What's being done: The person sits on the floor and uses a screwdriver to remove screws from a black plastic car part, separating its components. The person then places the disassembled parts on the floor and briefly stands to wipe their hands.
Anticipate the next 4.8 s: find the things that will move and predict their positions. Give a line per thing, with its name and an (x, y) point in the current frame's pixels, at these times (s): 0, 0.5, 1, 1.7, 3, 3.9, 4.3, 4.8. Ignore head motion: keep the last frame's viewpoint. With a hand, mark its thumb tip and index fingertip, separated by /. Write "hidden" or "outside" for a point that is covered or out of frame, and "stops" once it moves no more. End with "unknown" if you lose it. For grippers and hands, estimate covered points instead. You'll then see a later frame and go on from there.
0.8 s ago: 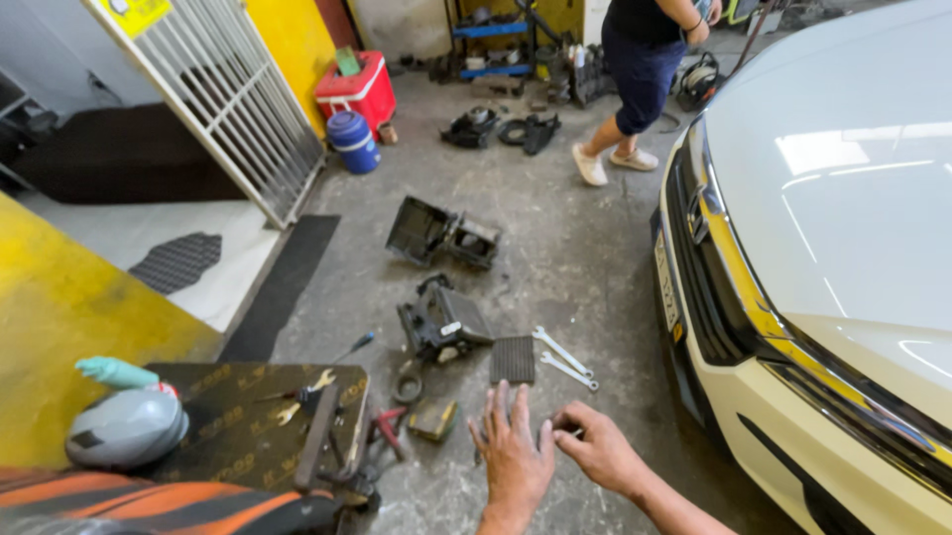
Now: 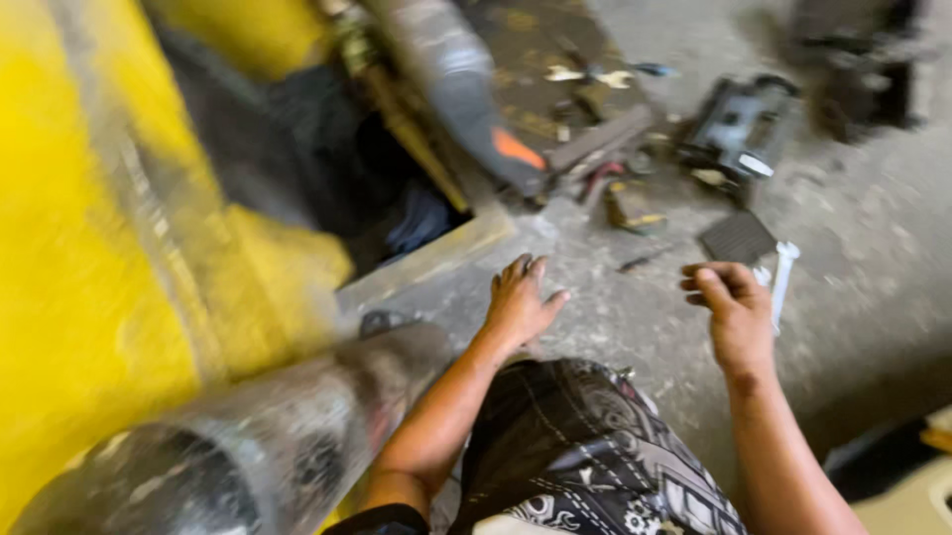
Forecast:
blue cloth bag with red and yellow logo: (419, 215) (419, 215) (419, 215) (419, 215) (419, 215) (357, 173) (379, 202) (496, 255)
left hand: (563, 298)/(540, 257) (534, 248)/(519, 224) (550, 86)/(546, 51) (535, 177)/(549, 157) (417, 207)/(383, 186) (371, 192)/(366, 188) (362, 192)/(349, 183) unknown
right hand: (706, 273)/(697, 273) (606, 244)/(607, 241) (671, 199)/(667, 207) (555, 141)/(553, 131) (508, 175)/(544, 166) (501, 173)/(536, 156) (482, 197)/(523, 172) (508, 298)/(528, 274)

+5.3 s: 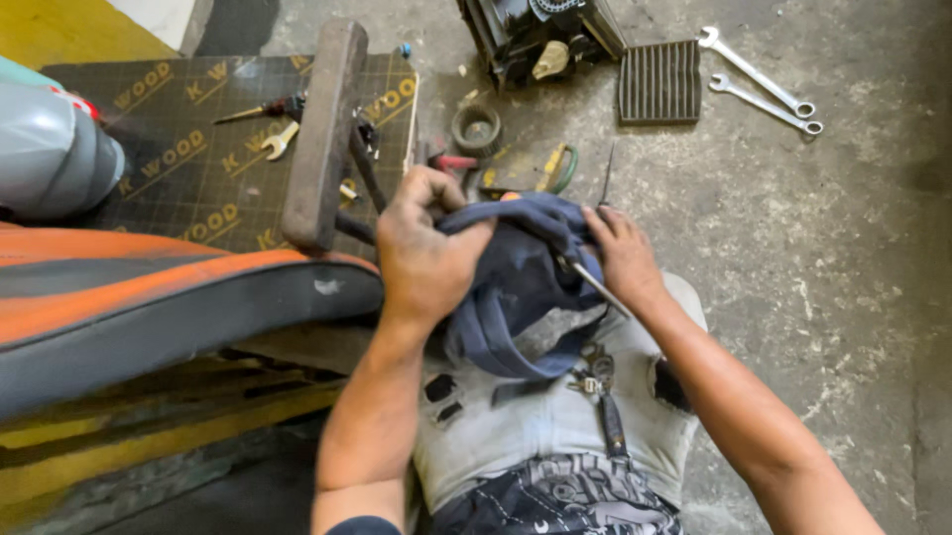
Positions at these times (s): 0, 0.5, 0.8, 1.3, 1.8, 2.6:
blue cloth bag with red and yellow logo: (521, 279) (520, 275) (509, 274) (499, 275) (502, 276) (512, 274)
left hand: (488, 217)/(457, 217) (491, 270)/(483, 271) (475, 291)/(463, 285) (463, 286)/(455, 280) (519, 280)/(517, 277) (486, 305)/(476, 310)
right hand: (591, 251)/(595, 215) (584, 261)/(580, 249) (556, 280)/(565, 272) (512, 290)/(521, 289) (491, 326)/(501, 290) (508, 369)/(511, 335)

